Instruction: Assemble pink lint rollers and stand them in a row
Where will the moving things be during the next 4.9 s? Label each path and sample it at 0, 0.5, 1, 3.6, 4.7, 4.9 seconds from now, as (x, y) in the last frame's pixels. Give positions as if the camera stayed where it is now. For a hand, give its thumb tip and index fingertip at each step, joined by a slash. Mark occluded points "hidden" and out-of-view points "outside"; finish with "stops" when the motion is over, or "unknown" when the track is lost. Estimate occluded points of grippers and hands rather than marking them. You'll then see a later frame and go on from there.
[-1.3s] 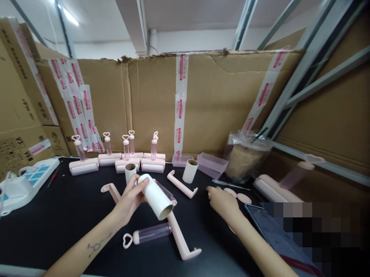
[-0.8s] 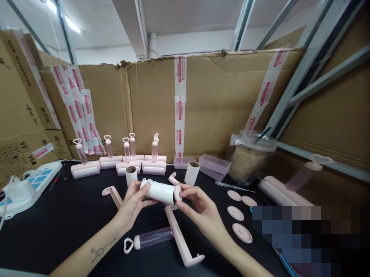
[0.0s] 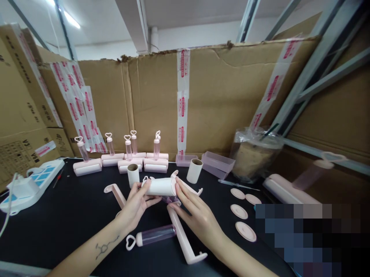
pink roller frame with heart-topped handle: (176, 230) (176, 230) (180, 230) (167, 215) stops
white adhesive roll: (160, 187) (173, 186) (205, 198) (168, 202) stops
round pink end cap: (143, 186) (156, 189) (218, 213) hidden hidden hidden
round pink end cap: (175, 186) (191, 183) hidden hidden hidden hidden
left hand: (149, 180)/(147, 185) (159, 188)/(159, 190) (176, 245)/(176, 206) (167, 202)/(161, 195) (167, 205)/(158, 197) (166, 204)/(157, 197)
right hand: (175, 205)/(172, 184) (190, 186)/(192, 180) (199, 181)/(190, 184) unknown

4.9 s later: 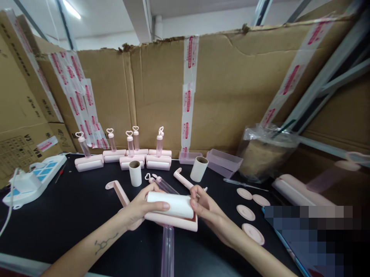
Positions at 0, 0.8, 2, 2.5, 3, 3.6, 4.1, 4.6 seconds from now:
pink roller frame with heart-topped handle: (169, 222) (174, 206) (161, 184) (164, 188) (169, 192) (168, 191) (178, 182) (167, 194)
white adhesive roll: (171, 205) (175, 190) (166, 170) (172, 176) (178, 183) (180, 182) hidden hidden
translucent purple roller cover: (224, 162) (224, 162) (224, 161) (219, 138) (190, 173) (181, 181) (189, 176) (167, 204)
left hand: (170, 205)/(160, 196) (160, 191)/(164, 185) (166, 194)/(161, 190) (170, 199)/(165, 195) (170, 205)/(171, 193) (169, 201)/(170, 199) (157, 197)/(166, 175) (162, 193)/(165, 180)
right hand: (190, 198)/(196, 202) (195, 189)/(186, 185) (213, 146)/(214, 142) (225, 139)/(231, 127) (196, 183)/(209, 175) (184, 193)/(183, 174) (192, 180)/(185, 177) (184, 184)/(167, 206)

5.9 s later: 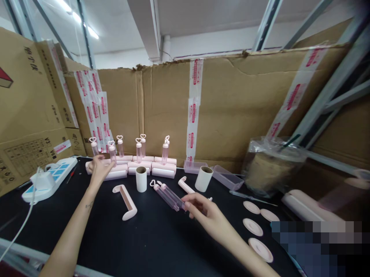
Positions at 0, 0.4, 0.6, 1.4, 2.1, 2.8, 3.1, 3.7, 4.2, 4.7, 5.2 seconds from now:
translucent purple heart-topped handle: (172, 195) (174, 197) (176, 194) (171, 199) (169, 198) (170, 201) (169, 203) (170, 206) (171, 231) (167, 227) (167, 227)
pink U-shaped roller frame: (190, 189) (190, 189) (190, 189) (192, 194) (188, 192) (188, 195) (186, 196) (189, 202) (190, 235) stops
white adhesive roll: (203, 178) (203, 178) (203, 178) (203, 178) (203, 178) (203, 178) (203, 178) (203, 178) (204, 180) (190, 188) (170, 195)
left hand: (113, 160)/(104, 154) (144, 186)/(148, 183) (167, 213)/(173, 203) (165, 205)/(169, 195) (166, 204)/(170, 194) (167, 207)/(172, 202) (168, 209)/(171, 199) (170, 215)/(172, 207) (168, 238)/(170, 230) (170, 212)/(166, 195) (166, 205)/(164, 186)
right hand: (185, 201)/(182, 201) (185, 209)/(186, 205) (191, 201)/(189, 201) (195, 195)/(196, 201) (189, 202)/(183, 185) (189, 205)/(181, 186) (187, 205)/(180, 188) (194, 203)/(184, 193) (205, 183)/(207, 171) (201, 185)/(205, 178) (238, 217)/(237, 212)

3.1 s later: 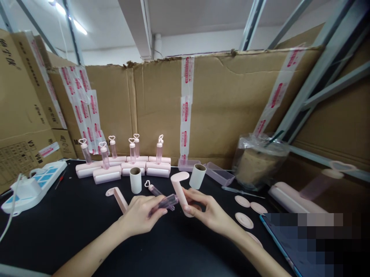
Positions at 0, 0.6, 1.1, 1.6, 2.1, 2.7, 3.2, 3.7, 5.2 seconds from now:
translucent purple heart-topped handle: (164, 203) (166, 207) (167, 232) (162, 229) stops
pink U-shaped roller frame: (181, 195) (184, 201) (186, 235) stops
white adhesive roll: (197, 176) (197, 176) (197, 177) (185, 187) (164, 196) (167, 201) (165, 199) (165, 205) (153, 191)
round pink end cap: (244, 220) (244, 220) (244, 220) (244, 220) (244, 220) (194, 187) (182, 192) (178, 200) (137, 177)
round pink end cap: (256, 239) (256, 239) (256, 239) (256, 239) (256, 239) (256, 239) (256, 239) (256, 239) (211, 215)
left hand: (164, 210)/(166, 199) (166, 215)/(167, 207) (164, 239)/(166, 231) (166, 212)/(162, 195) (162, 205)/(159, 186) (165, 212)/(164, 192) (164, 210)/(163, 191) (164, 216)/(162, 184) (148, 184)/(141, 172)
right hand: (183, 204)/(175, 187) (189, 201)/(179, 191) (199, 180)/(200, 168) (196, 183)/(199, 175) (231, 211)/(229, 207) (197, 187)/(194, 183) (187, 199)/(183, 189) (181, 212)/(174, 199) (212, 215)/(204, 213)

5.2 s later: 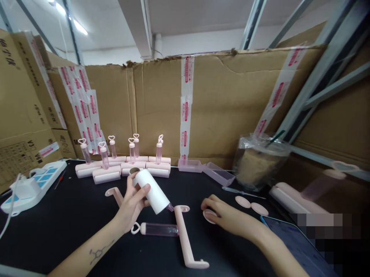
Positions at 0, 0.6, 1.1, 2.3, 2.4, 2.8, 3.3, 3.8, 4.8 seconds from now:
translucent purple heart-topped handle: (159, 229) (159, 229) (159, 229) (166, 231) (165, 224) (164, 238) (162, 241) (173, 247) (172, 250)
pink U-shaped roller frame: (183, 235) (183, 235) (183, 235) (184, 228) (179, 214) (174, 208) (173, 211) (178, 216) (172, 223)
white adhesive roll: (152, 192) (161, 192) (162, 193) (195, 181) (194, 181) (185, 190) (179, 193) (178, 197) (169, 205)
round pink end cap: (136, 177) (144, 188) (144, 190) (175, 172) (175, 172) (165, 185) (160, 190) hidden hidden
round pink end cap: (210, 216) (186, 193) (179, 195) hidden hidden hidden hidden hidden hidden
left hand: (147, 184)/(141, 173) (152, 186)/(150, 186) (153, 188)/(149, 191) (169, 240)/(170, 197) (175, 234)/(172, 198) (182, 228)/(168, 195) (183, 232)/(170, 197) (163, 197)/(163, 190) (169, 206)/(165, 195)
right hand: (212, 217)/(204, 214) (187, 199)/(190, 194) (180, 204)/(179, 190) (213, 183)/(207, 180) (212, 183)/(207, 181) (201, 187)/(196, 184) (196, 189)/(189, 189) (197, 189)/(191, 193) (187, 197)/(183, 201)

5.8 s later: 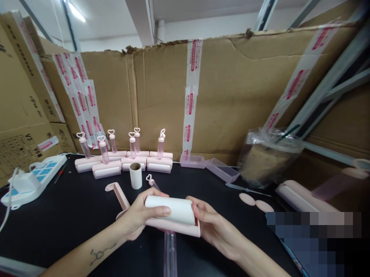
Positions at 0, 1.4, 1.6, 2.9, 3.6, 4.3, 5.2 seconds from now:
translucent purple heart-topped handle: (170, 255) (160, 253) (163, 254) (162, 233) (158, 222) (156, 213) (154, 210)
pink U-shaped roller frame: (172, 226) (166, 221) (168, 222) (174, 205) (172, 202) (170, 201) (169, 199)
white adhesive roll: (170, 210) (166, 206) (167, 206) (178, 193) (179, 191) (181, 194) (178, 190)
translucent purple roller cover: (193, 161) (193, 161) (193, 161) (194, 163) (190, 171) (192, 181) (189, 179)
left hand: (170, 210)/(165, 200) (166, 202)/(162, 194) (163, 198)/(162, 192) (178, 219)/(176, 216) (176, 212)/(173, 209) (172, 210)/(170, 210) (171, 208)/(170, 207)
right hand: (190, 206)/(197, 215) (188, 214)/(187, 206) (189, 210)/(187, 203) (185, 161)/(184, 156) (203, 175)/(205, 164) (197, 188)/(192, 171) (194, 189)/(192, 171)

